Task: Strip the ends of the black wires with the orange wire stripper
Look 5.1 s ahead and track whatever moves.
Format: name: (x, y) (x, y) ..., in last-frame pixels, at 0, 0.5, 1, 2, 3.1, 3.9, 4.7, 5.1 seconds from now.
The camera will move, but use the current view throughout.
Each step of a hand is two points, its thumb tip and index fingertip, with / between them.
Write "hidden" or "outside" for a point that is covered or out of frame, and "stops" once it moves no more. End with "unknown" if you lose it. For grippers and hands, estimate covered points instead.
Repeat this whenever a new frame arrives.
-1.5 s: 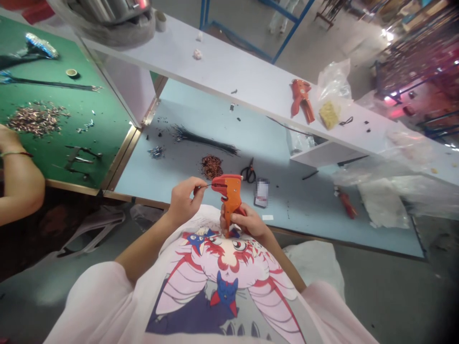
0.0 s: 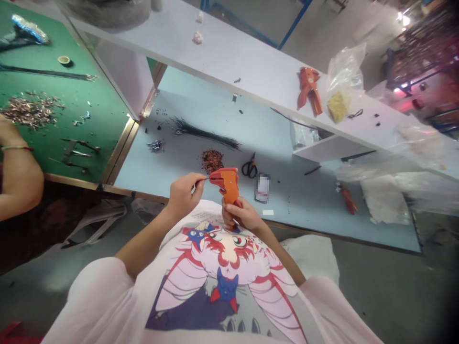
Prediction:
short black wire: (203, 180) (196, 176) (204, 181) (178, 181) (191, 183) (196, 173) (205, 178) (206, 179)
left hand: (203, 182)/(207, 180) (194, 179)/(196, 178) (203, 181)/(205, 182) (177, 182)/(178, 183) (189, 185)/(192, 185) (200, 176)/(198, 175) (201, 181)/(205, 180) (203, 181)/(205, 180)
right hand: (225, 206)/(227, 208) (225, 193)/(226, 191) (224, 195)/(227, 189) (239, 190)/(237, 193) (229, 186)/(229, 183) (231, 193)/(227, 190) (241, 193)/(223, 202) (239, 195)/(221, 203)

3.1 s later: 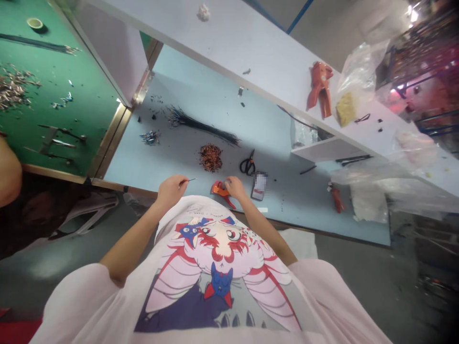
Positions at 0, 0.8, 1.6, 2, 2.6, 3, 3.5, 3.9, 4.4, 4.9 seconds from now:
orange wire stripper: (223, 192) (226, 180) (234, 189) (233, 190) (233, 194) (233, 194) (232, 192) (228, 191) (219, 192) (217, 196)
short black wire: (188, 181) (195, 172) (205, 180) (206, 182) (205, 186) (205, 186) (205, 184) (205, 179) (201, 180) (210, 180)
left hand: (186, 183)/(189, 182) (198, 176)/(197, 174) (202, 184)/(205, 182) (203, 184)/(206, 183) (204, 187)/(208, 187) (204, 187)/(207, 187) (203, 187)/(207, 186) (203, 182)/(205, 183) (199, 182)/(200, 182) (206, 183)/(208, 182)
right hand: (226, 183)/(226, 180) (228, 191)/(225, 187) (242, 198)/(223, 206) (240, 199)/(221, 206) (237, 218)/(222, 209) (235, 218)/(225, 212) (232, 212)/(225, 212) (236, 210)/(223, 208) (223, 199)/(225, 192) (226, 188)/(225, 177)

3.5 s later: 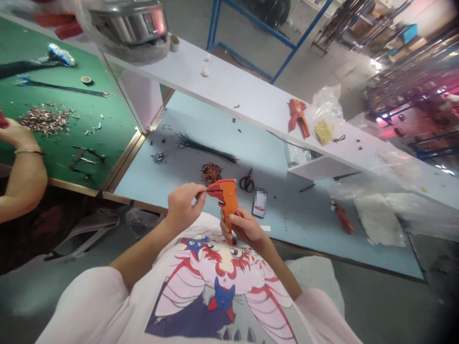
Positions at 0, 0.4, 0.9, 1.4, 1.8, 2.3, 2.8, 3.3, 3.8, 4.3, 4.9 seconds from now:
orange wire stripper: (229, 201) (226, 201) (221, 208) (217, 207) (217, 207) (217, 207) (217, 207) (217, 207) (218, 206) (221, 209) (221, 209)
short black wire: (205, 191) (205, 188) (201, 188) (209, 189) (212, 194) (217, 201) hidden hidden hidden (202, 191) (215, 200)
left hand: (204, 193)/(207, 193) (204, 191)/(206, 192) (200, 190)/(201, 190) (206, 192)/(208, 191) (207, 196)/(210, 196) (215, 202)/(214, 205) (206, 207)/(206, 206) (205, 206)/(206, 205) (175, 183)/(177, 184) (203, 191)/(201, 191) (215, 201)/(213, 204)
right hand: (229, 216)/(224, 219) (233, 216)/(222, 216) (224, 215)/(226, 208) (224, 197)/(223, 187) (220, 197)/(218, 198) (219, 203)/(220, 207) (213, 204)/(213, 208) (214, 204)/(213, 208) (222, 207)/(221, 212) (212, 191)/(208, 186) (218, 196)/(217, 201)

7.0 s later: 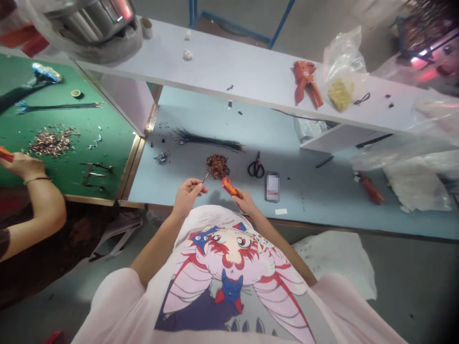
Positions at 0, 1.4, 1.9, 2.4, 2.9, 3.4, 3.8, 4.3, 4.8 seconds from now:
orange wire stripper: (230, 188) (231, 195) (231, 195) (233, 194) (232, 193) (232, 192) (231, 188) (235, 185) (239, 191)
short black wire: (204, 180) (217, 199) (216, 201) (218, 199) (218, 198) (217, 197) (217, 191) (199, 188) (193, 189)
left hand: (204, 184)/(202, 184) (217, 201)/(222, 200) (217, 201)/(224, 200) (219, 199)/(224, 199) (219, 199)/(224, 199) (219, 197)/(224, 196) (219, 191)/(220, 192) (198, 192)/(198, 193) (193, 189)/(193, 191)
right hand: (232, 196)/(231, 188) (240, 212)/(226, 209) (236, 213)/(224, 210) (236, 208)/(227, 210) (235, 208)/(227, 210) (235, 206)/(227, 210) (230, 194)/(228, 204) (229, 190)/(231, 192) (238, 198)/(244, 196)

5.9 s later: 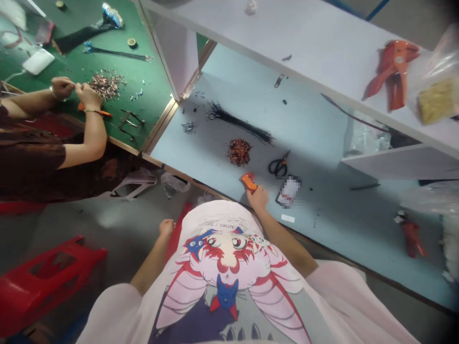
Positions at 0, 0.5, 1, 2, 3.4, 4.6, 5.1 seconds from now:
orange wire stripper: (250, 184) (247, 184) (255, 183) (248, 183) (229, 162) (225, 161) (224, 161)
short black wire: (200, 168) (209, 165) (222, 161) (204, 160) (208, 148) stops
left hand: (176, 216)/(175, 217) (188, 195)/(188, 195) (222, 166)/(218, 165) (207, 162)/(205, 164) (200, 148)/(207, 148) (205, 151)/(208, 150) (205, 151)/(208, 150)
right hand: (249, 190)/(257, 189) (247, 189)/(253, 187) (233, 172)/(233, 168) (242, 190)/(250, 188) (219, 176)/(218, 174) (215, 175)/(213, 177) (214, 175)/(213, 178)

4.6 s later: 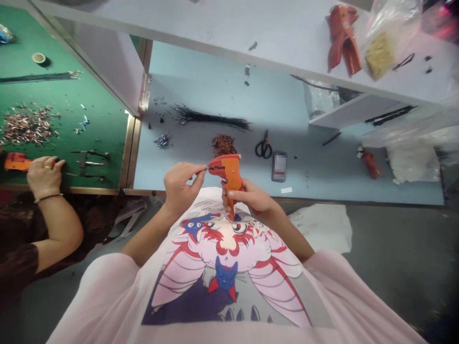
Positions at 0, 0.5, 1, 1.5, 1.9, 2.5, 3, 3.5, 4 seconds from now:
orange wire stripper: (232, 176) (230, 176) (229, 176) (230, 176) (229, 176) (229, 178) (228, 177) (227, 179) (240, 169)
short black wire: (204, 170) (203, 170) (202, 170) (203, 170) (203, 171) (203, 173) (201, 171) (200, 172) (179, 169)
left hand: (204, 172)/(207, 169) (205, 172)/(207, 170) (204, 171)/(206, 169) (204, 172)/(206, 169) (204, 172)/(206, 170) (204, 173)/(206, 174) (201, 173)/(203, 177) (201, 175)/(201, 178) (181, 170)/(182, 171)
right hand: (227, 194)/(224, 195) (226, 194)/(224, 196) (220, 195)/(226, 200) (219, 196)/(227, 200) (219, 196)/(228, 201) (223, 200)/(226, 201) (221, 199)/(227, 203) (219, 197)/(227, 205) (237, 189)/(230, 182)

